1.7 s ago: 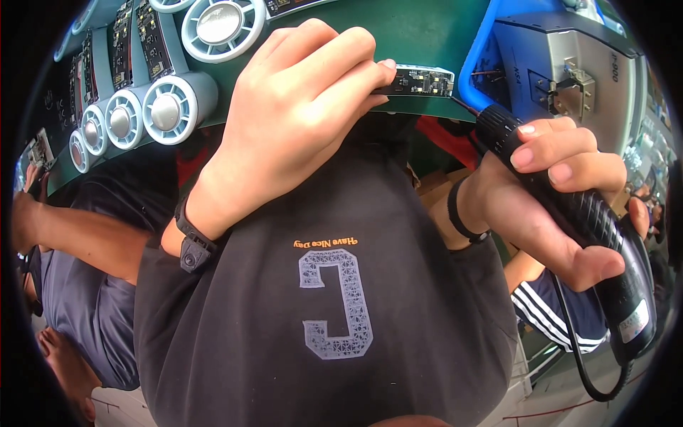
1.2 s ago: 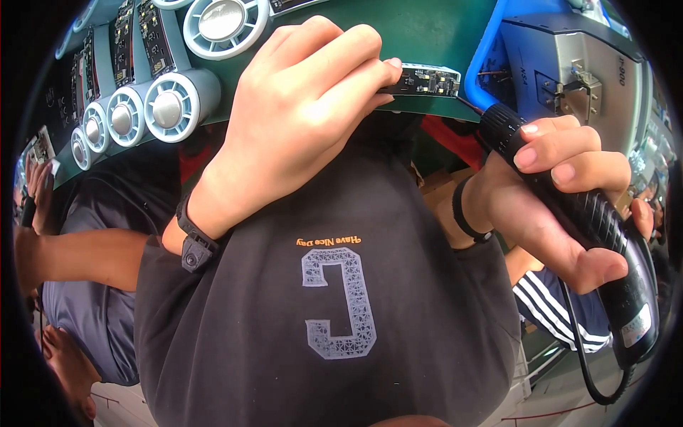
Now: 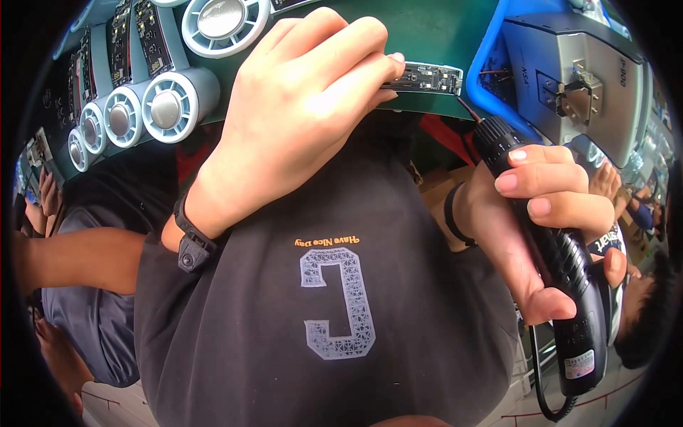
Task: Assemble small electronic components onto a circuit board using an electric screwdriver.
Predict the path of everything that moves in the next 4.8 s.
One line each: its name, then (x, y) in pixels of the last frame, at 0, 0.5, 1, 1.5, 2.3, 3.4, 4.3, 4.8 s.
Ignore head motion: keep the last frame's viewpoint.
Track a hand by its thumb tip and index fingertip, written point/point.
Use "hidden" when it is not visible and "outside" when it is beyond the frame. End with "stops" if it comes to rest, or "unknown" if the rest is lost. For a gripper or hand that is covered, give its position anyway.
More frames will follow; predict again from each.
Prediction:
black electric screwdriver: (553, 246) (493, 269) (578, 210) (575, 256) (629, 241) (622, 284) (641, 184) (553, 236)
light blue handheld fan with exposed circuit board: (365, 81) (365, 82) (367, 84) (359, 81) (346, 87) (351, 71) (374, 77) (383, 79)
left hand: (375, 89)/(405, 61) (371, 89)/(395, 63) (374, 94)/(396, 67) (366, 86)/(390, 65) (344, 100)/(305, 47) (340, 82)/(334, 49) (370, 82)/(370, 38) (389, 91)/(391, 32)
right hand: (561, 349)/(628, 261) (459, 354)/(550, 310) (603, 292)/(629, 192) (585, 343)/(631, 274) (607, 323)/(662, 263) unknown

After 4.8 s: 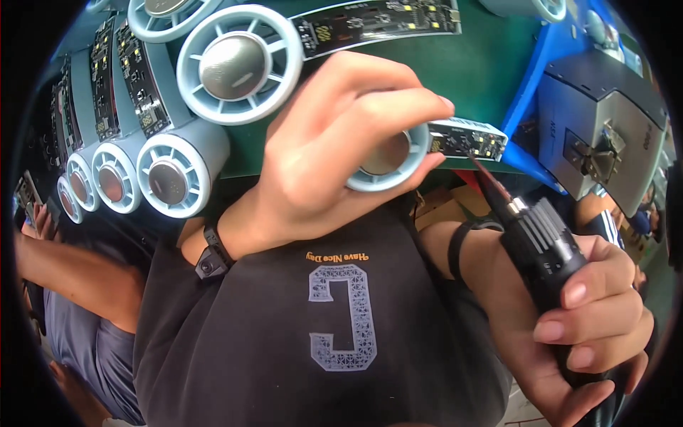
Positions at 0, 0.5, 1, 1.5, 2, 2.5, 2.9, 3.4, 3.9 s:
black electric screwdriver: (566, 304) (567, 283) (560, 281) (572, 318) (547, 324) (539, 332) (531, 335) (521, 327) (521, 330)
left hand: (420, 152)/(443, 102) (418, 152)/(441, 105) (416, 157)/(441, 115) (433, 204)/(456, 167) (422, 185)/(437, 170) (418, 186)/(422, 176) (429, 178)/(420, 179) (428, 174)/(427, 175) unknown
right hand: (589, 397)/(609, 364) (596, 388)/(621, 353) (591, 393)/(622, 354) (603, 390)/(627, 364) unknown

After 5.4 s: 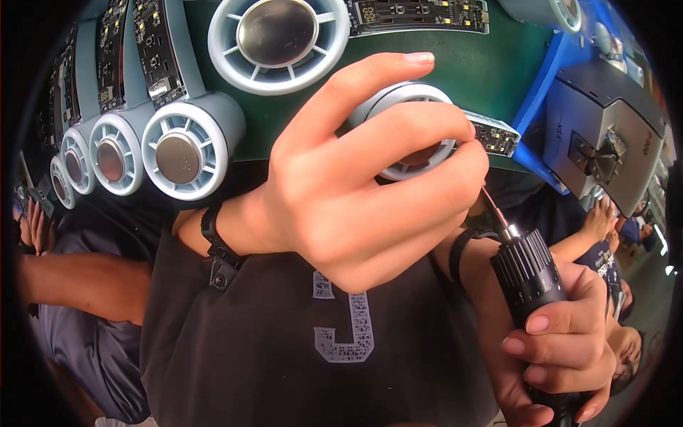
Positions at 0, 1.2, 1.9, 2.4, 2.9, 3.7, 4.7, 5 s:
black electric screwdriver: (542, 320) (583, 259) (608, 326) (636, 257) (633, 229) (559, 294) stops
light blue handheld fan with exposed circuit board: (440, 133) (444, 130) (480, 148) (459, 142) (464, 145) (449, 143) stops
left hand: (446, 171)/(467, 159) (444, 144)/(479, 87) (431, 139)/(470, 97) (417, 129)/(448, 85) (420, 132)/(449, 84) (440, 134)/(481, 106) (441, 131)/(482, 102) (440, 129)/(487, 105)

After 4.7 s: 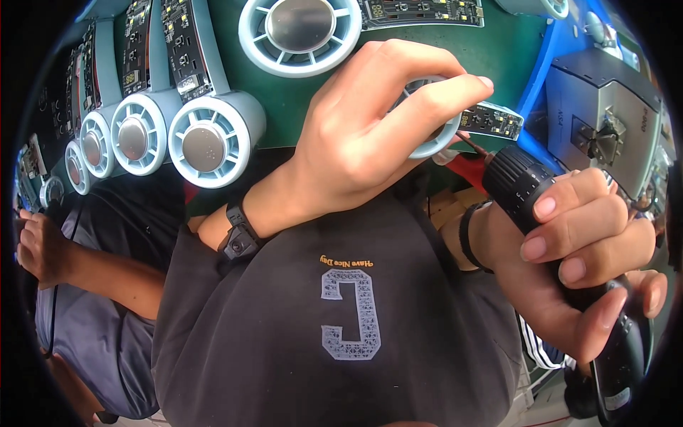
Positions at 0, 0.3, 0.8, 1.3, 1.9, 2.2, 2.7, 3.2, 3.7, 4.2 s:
black electric screwdriver: (571, 256) (573, 257) (583, 262) (526, 353) (396, 253) (390, 242) (400, 239) (402, 236) (403, 235) (414, 226)
light blue handheld fan with exposed circuit board: (448, 117) (450, 120) (455, 126) (410, 130) (418, 136) (418, 136) (403, 110) (404, 114) (372, 117) (350, 112)
light blue handheld fan with exposed circuit board: (357, 16) (357, 16) (357, 16) (357, 16) (357, 16) (357, 16) (369, 9) (377, 20) (356, 28) (335, 30)
left hand: (444, 117)/(477, 82) (442, 115)/(482, 84) (442, 116)/(484, 82) (411, 139)/(452, 129) (399, 206)/(415, 193) (397, 206)/(405, 204) (392, 213)/(410, 208) (389, 210)/(415, 199) (399, 205)/(424, 202) (392, 208)/(441, 202)
right hand: (606, 330)/(634, 299) (616, 298)/(643, 262) (610, 310)/(646, 278) (500, 330)/(547, 316) (389, 276)/(459, 220) (539, 285)/(572, 222) (414, 100)/(392, 42) (421, 112)/(387, 58) (394, 108)/(365, 66) (372, 105)/(359, 69)

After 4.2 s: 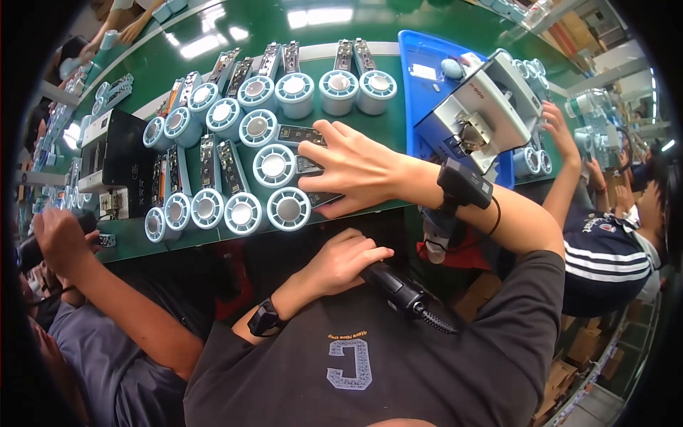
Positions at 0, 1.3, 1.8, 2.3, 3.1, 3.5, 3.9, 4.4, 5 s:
black electric screwdriver: (386, 282) (375, 287) (378, 283) (379, 289) (441, 232) (473, 193) (457, 199) (559, 181) (523, 132)
light blue handheld fan with exposed circuit board: (309, 203) (561, 55) (550, 112) (545, 113) hidden hidden hidden hidden hidden
light blue handheld fan with exposed circuit board: (297, 165) (551, 49) (554, 106) (555, 111) hidden hidden hidden hidden hidden
light blue handheld fan with exposed circuit board: (280, 132) (544, 42) (563, 105) (566, 110) hidden hidden hidden hidden hidden
light blue handheld fan with exposed circuit board: (371, 78) (371, 78) (371, 78) (371, 78) (371, 78) (372, 78) (362, 165) (344, 179) (339, 181)
left hand: (369, 277)/(393, 252) (370, 273)/(388, 256) (368, 265)/(388, 247) (368, 269)/(386, 251) (407, 251)/(420, 205) (403, 137)/(390, 102) (352, 202)/(352, 181) (348, 194)/(357, 167) (349, 193)/(346, 172)
right hand: (329, 205)/(312, 183) (539, 64)/(549, 62) (542, 123)/(551, 123) (534, 127)/(540, 130) (416, 263)/(426, 186) (469, 188)/(492, 149) (411, 216)/(441, 149) (612, 209)/(598, 155) (572, 113)/(552, 83)

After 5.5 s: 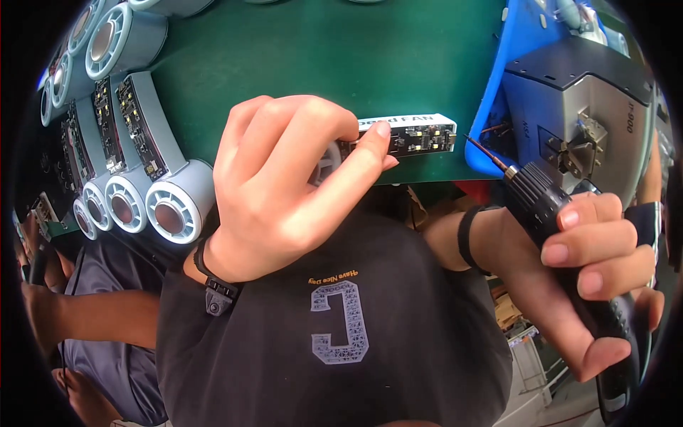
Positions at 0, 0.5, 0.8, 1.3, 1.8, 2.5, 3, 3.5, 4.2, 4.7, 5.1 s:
black electric screwdriver: (582, 267) (574, 248) (577, 240) (622, 283) (612, 257) (562, 263) (546, 260) (599, 295) (614, 295) (638, 228) (556, 297)
light blue handheld fan with exposed circuit board: (347, 149) (350, 147) (351, 143) (342, 144) (346, 147) (351, 148) (350, 150) (339, 142) (358, 152) (350, 153) (360, 155)
left hand: (366, 150)/(378, 129) (369, 153)/(370, 133) (372, 151)/(374, 130) (356, 151)/(366, 133) (355, 148)/(365, 128) (365, 151)/(373, 130) (365, 151)/(376, 129) (354, 154)/(372, 132) (363, 153)/(336, 79) (357, 151)/(336, 91) (382, 158)/(373, 108)
right hand: (591, 384)/(637, 327) (596, 375)/(647, 289) (612, 353)/(661, 258) unknown

